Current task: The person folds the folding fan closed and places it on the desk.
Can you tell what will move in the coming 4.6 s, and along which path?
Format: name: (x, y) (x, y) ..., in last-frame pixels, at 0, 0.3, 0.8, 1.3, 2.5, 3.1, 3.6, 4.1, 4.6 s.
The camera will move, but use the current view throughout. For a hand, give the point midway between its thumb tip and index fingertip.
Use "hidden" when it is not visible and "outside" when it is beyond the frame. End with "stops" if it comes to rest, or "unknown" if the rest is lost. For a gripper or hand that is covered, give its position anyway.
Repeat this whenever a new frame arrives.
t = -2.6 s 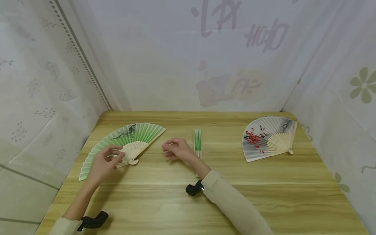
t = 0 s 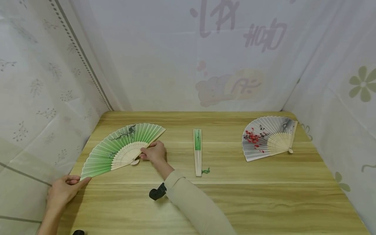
green folding fan with bamboo ribs: (122, 148) (122, 148) (122, 146) (126, 138) (190, 118) (202, 118) stops
left hand: (77, 179) (77, 180) (75, 179) (80, 170) (141, 130) (153, 126) (154, 125) (153, 125) (155, 122)
right hand: (139, 148) (140, 148) (140, 148) (144, 145) (201, 134) (214, 135) (215, 136) (214, 136) (212, 135)

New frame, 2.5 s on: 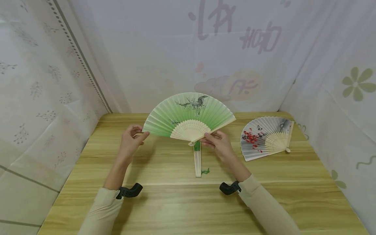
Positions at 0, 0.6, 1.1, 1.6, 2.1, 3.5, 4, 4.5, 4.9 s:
green folding fan with bamboo ribs: (189, 119) (201, 119) (201, 119) (201, 120) stops
left hand: (140, 132) (153, 127) (154, 127) (153, 126) (154, 124) (159, 119) (159, 119) (161, 117) (163, 116)
right hand: (201, 134) (213, 135) (214, 137) (213, 137) (211, 135) (210, 134) (209, 134) stops

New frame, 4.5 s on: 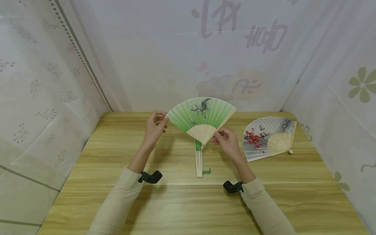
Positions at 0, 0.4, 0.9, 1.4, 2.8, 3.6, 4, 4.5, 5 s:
green folding fan with bamboo ribs: (201, 121) (202, 122) (201, 122) (200, 124) (199, 125) (199, 127) (199, 128) stops
left hand: (162, 117) (164, 115) (167, 114) (169, 114) (174, 111) (177, 110) (179, 109) stops
right hand: (210, 134) (209, 134) (208, 134) (205, 134) (203, 134) (202, 135) (201, 136) stops

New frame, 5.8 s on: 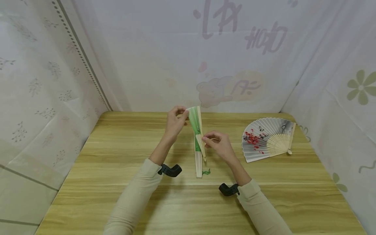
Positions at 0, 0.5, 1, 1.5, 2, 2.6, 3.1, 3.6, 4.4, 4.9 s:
left hand: (183, 111) (182, 112) (183, 112) (189, 120) (191, 126) stops

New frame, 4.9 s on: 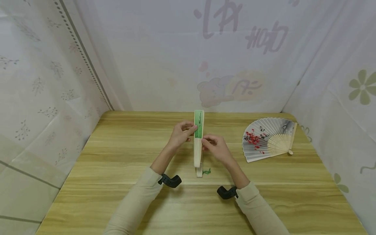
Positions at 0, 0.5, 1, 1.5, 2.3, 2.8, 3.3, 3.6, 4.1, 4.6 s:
green folding fan with bamboo ribs: (198, 138) (200, 138) (194, 143) (189, 144) (179, 147) (174, 149) (171, 151) (168, 151) (165, 153) (164, 154)
left hand: (192, 127) (192, 136) (186, 146) (182, 147) (171, 149) (166, 151) (163, 153) (159, 153) (157, 155) (154, 156)
right hand: (196, 141) (197, 141) (192, 145) (187, 148) (177, 150) (172, 152) (168, 154) (166, 154) (163, 156) (161, 157)

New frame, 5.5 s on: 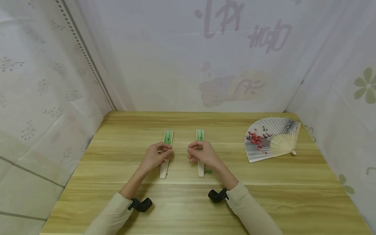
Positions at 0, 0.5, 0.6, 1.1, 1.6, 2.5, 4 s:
left hand: (166, 151) (181, 149) (183, 149) (196, 150) (214, 152) (235, 158) (244, 162)
right hand: (183, 150) (200, 146) (203, 145) (216, 144) (233, 145) (261, 149) (292, 146)

